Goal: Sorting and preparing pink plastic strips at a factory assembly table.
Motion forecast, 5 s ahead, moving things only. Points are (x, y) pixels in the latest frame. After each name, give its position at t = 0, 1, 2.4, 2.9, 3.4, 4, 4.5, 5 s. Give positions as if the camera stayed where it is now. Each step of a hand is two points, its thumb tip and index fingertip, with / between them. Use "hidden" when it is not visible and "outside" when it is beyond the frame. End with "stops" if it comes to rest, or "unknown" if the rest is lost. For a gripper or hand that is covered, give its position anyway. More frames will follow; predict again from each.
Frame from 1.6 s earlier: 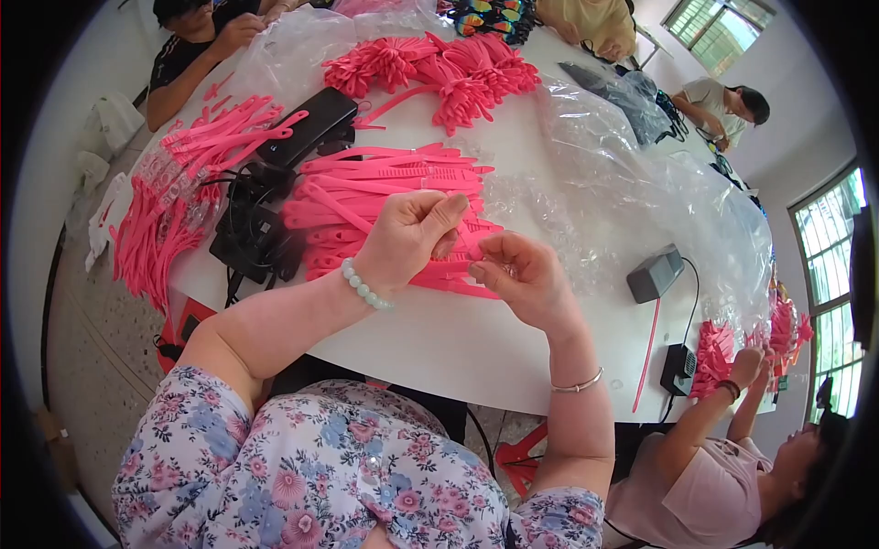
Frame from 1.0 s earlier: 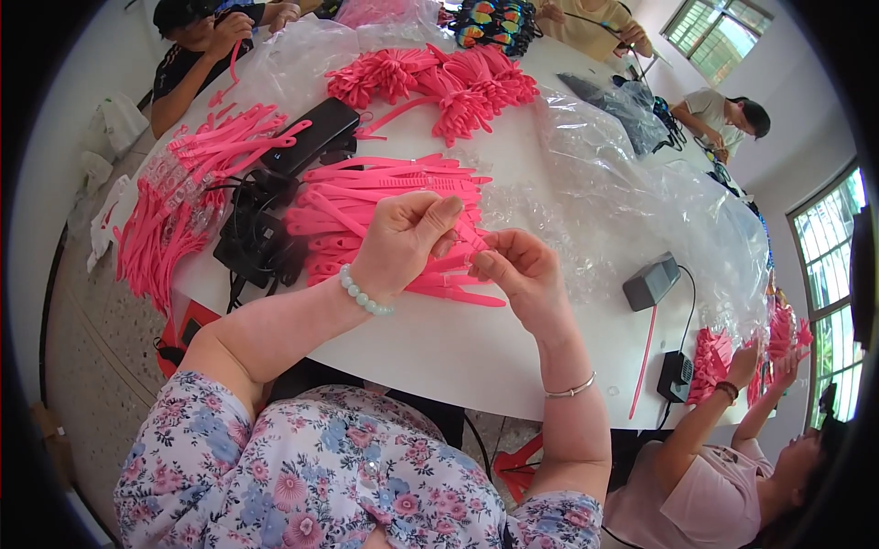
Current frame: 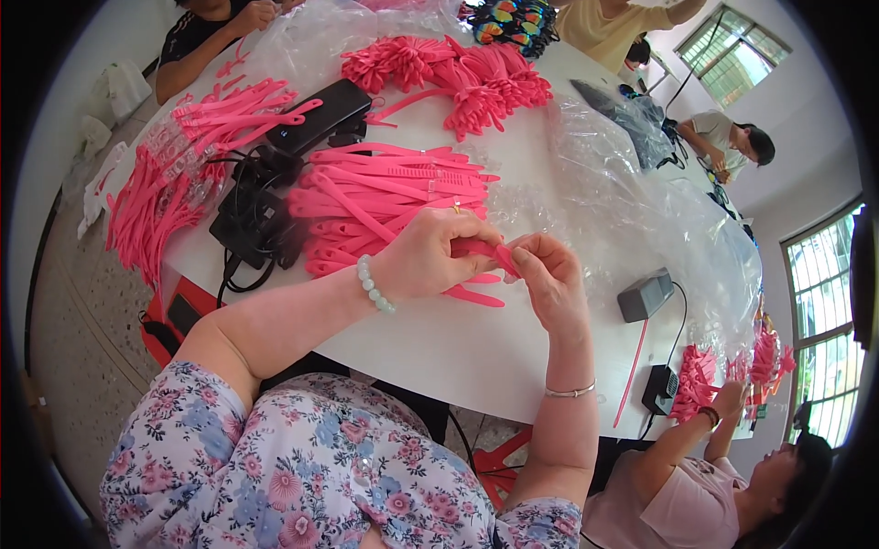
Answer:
pink plastic strap: (488, 250) (470, 244) (495, 252) (498, 256) (494, 260) (472, 251) stops
left hand: (486, 267)/(498, 249) (479, 260)/(491, 241) (480, 240)/(482, 219) (480, 236)/(476, 229) (483, 244)/(471, 258) (487, 258)/(494, 234) (478, 262)/(487, 246) (482, 268)/(492, 257)
right hand: (514, 251)/(507, 260) (488, 253)/(493, 260) (484, 259)/(490, 247) (485, 261)/(493, 246) (485, 266)/(494, 252) (495, 269)/(504, 238) (497, 272)/(510, 251) (502, 268)/(505, 239)

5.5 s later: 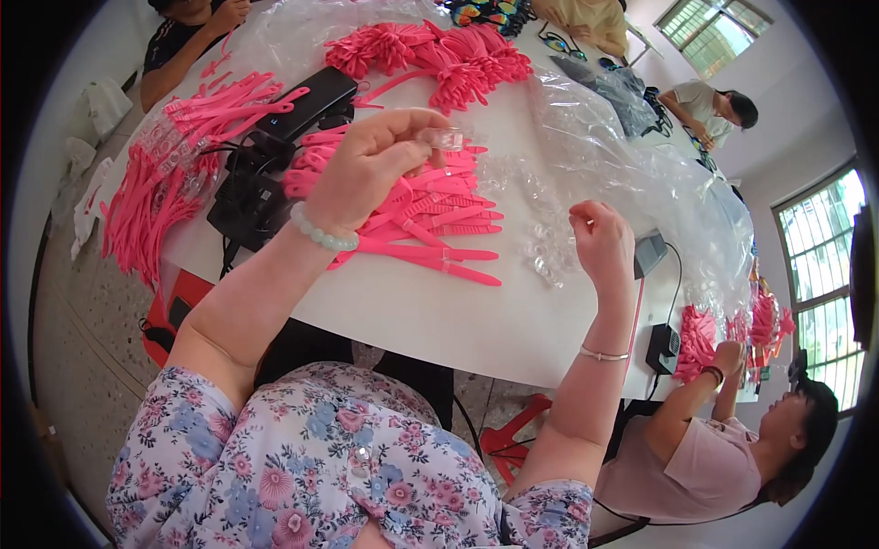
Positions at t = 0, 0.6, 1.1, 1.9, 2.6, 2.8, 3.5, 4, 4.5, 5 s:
pink plastic strap: (409, 151) (387, 158) hidden hidden hidden hidden hidden hidden hidden hidden
clear plastic buckle: (448, 139) (419, 145) (423, 152) (444, 177) (449, 215) (447, 207) (441, 212) (435, 202) (435, 208) (443, 208)
pink plastic strap: hidden (438, 229) (428, 178) (513, 229) (474, 256) (472, 256) (466, 254) (487, 272) (489, 275) (521, 268)
left hand: (428, 140)/(449, 128) (412, 149)/(424, 140) (418, 149)/(428, 144) (428, 178)/(441, 167) (436, 209)/(453, 202) (435, 204)/(453, 196) (427, 198)/(444, 193) (425, 190)/(437, 184) (426, 193)/(437, 188) (428, 201)/(441, 197)
right hand: (578, 217)/(579, 214) (487, 217)/(485, 207) (498, 130)/(488, 132) (515, 189)/(507, 180) (460, 210)/(453, 218) (457, 205)/(453, 215) (457, 211)/(449, 218) (437, 218)/(437, 210) (442, 222)/(446, 209) (448, 209)/(459, 214)

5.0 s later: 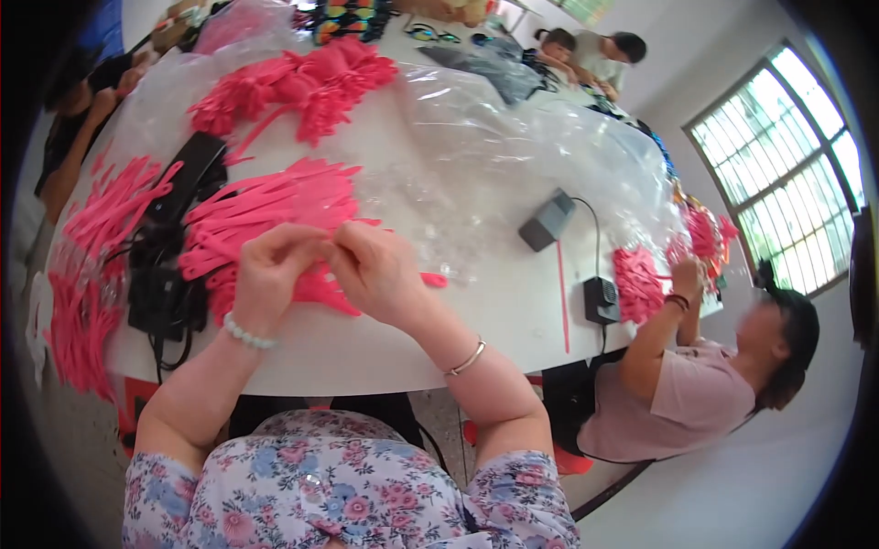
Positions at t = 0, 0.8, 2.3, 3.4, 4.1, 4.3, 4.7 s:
pink plastic strap: hidden hidden (310, 254) hidden hidden hidden (326, 303)
pink plastic strap: (423, 277) (356, 234) (367, 233) (341, 244) (353, 253) (355, 254) (357, 262)
left hand: (313, 243)/(323, 234) (336, 250)/(340, 229) (333, 251)/(333, 232) (321, 245)/(334, 232) (327, 256)/(327, 250) (330, 258)/(329, 251) (339, 268)/(352, 255)
right hand: (332, 245)/(344, 246) (364, 224)/(370, 253) (387, 209)/(390, 240) (349, 260)/(344, 242) (359, 263)/(345, 242) (358, 264)/(344, 244) (361, 269)/(346, 251)

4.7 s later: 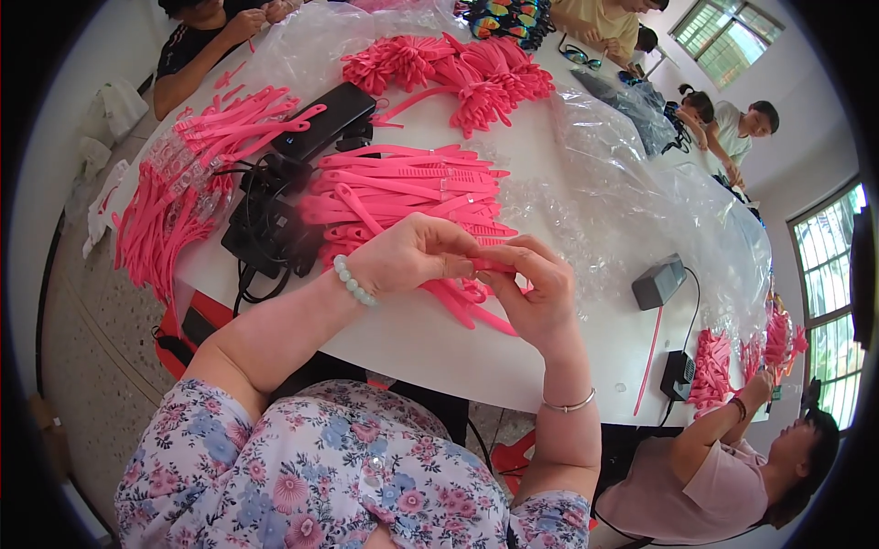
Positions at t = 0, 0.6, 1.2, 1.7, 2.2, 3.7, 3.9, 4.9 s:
pink plastic strap: (446, 295) (448, 302) (450, 303) (449, 305) (449, 302) (447, 320) stops
pink plastic strap: (492, 265) (496, 264) (493, 265) (492, 265) (497, 237) (498, 246) (498, 249) (480, 266)
left hand: (472, 265)/(486, 256) (473, 262)/(478, 258) (473, 269)/(469, 265) (471, 265)/(476, 258) (470, 254)/(476, 244) (480, 273)/(496, 251) (478, 275)/(490, 255) (470, 278)/(488, 240)
right hand: (493, 273)/(486, 252) (493, 274)/(485, 249) (487, 278)/(484, 260) (491, 274)/(487, 254) (501, 256)/(504, 245) (494, 266)/(500, 267) (498, 265)/(505, 271) (490, 265)/(494, 266)

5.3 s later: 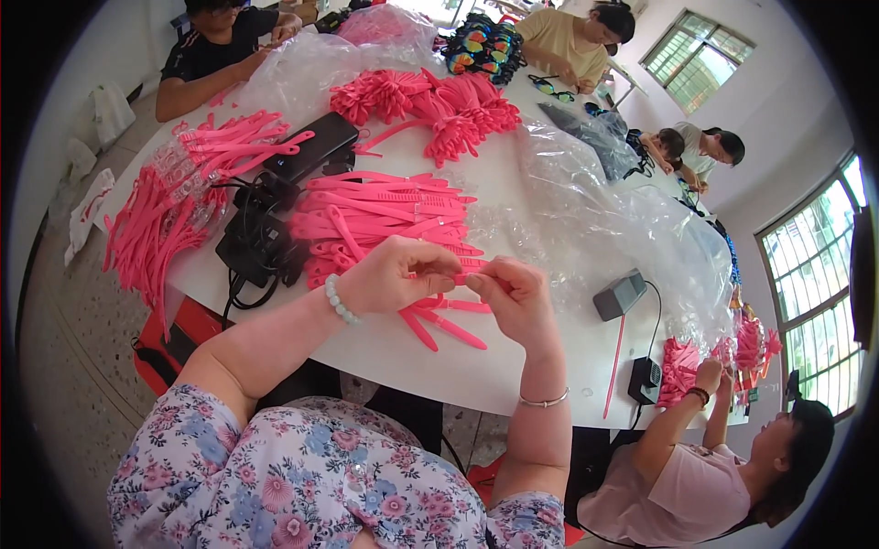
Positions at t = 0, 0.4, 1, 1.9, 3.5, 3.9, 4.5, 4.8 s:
pink plastic strap: (416, 327) (421, 350) (189, 251) (153, 187) hidden hidden hidden hidden
clear plastic buckle: (456, 284) (491, 292) (244, 229) (186, 147) hidden hidden hidden hidden
pink plastic strap: (464, 279) (521, 292) (313, 197) (225, 112) hidden hidden hidden hidden
left hand: (447, 287)/(460, 267) (478, 300)/(501, 279) (165, 262)/(167, 254) (138, 198)/(140, 193) (186, 366)/(160, 300) (123, 431)/(73, 367) (415, 201)/(422, 194) (429, 205)/(435, 197)
right hand: (469, 281)/(477, 283) (538, 292)/(550, 298) (331, 194)/(335, 190) (235, 102)/(238, 99) unknown

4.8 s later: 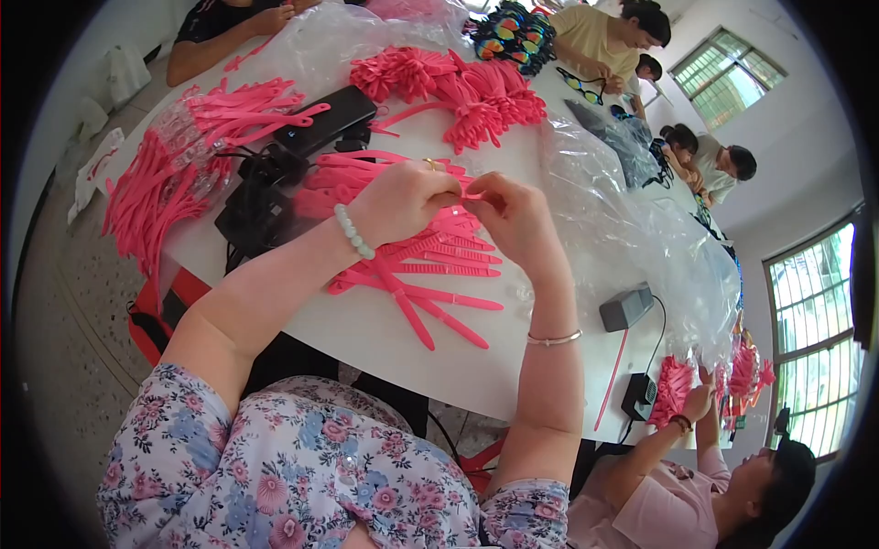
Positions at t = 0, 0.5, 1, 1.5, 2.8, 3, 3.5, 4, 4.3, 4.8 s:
pink plastic strap: (464, 196) (462, 180) (468, 203) (474, 248) (472, 254) (471, 257) (475, 245) (472, 263) (477, 264) (479, 267)
clear plastic buckle: hidden hidden (521, 222) (498, 260) (481, 268) (477, 273) (484, 271) (491, 273) (495, 280) (483, 284)
left hand: (445, 195)/(453, 187) (446, 185)/(449, 176) (455, 210)/(462, 200) (459, 252)/(467, 245) (463, 262)/(472, 263) (464, 262)/(470, 264) (464, 254)/(471, 255) (469, 273)/(479, 263) (475, 274)/(491, 261) (471, 273)/(481, 254)
right hand: (480, 204)/(480, 193) (534, 208)/(542, 206) (521, 231)/(530, 216) (490, 269)/(503, 250) (476, 281)/(486, 258) (470, 285)/(479, 266) (484, 272)/(477, 270) (494, 272)/(482, 271) (500, 280)/(487, 278) (490, 285)/(480, 285)

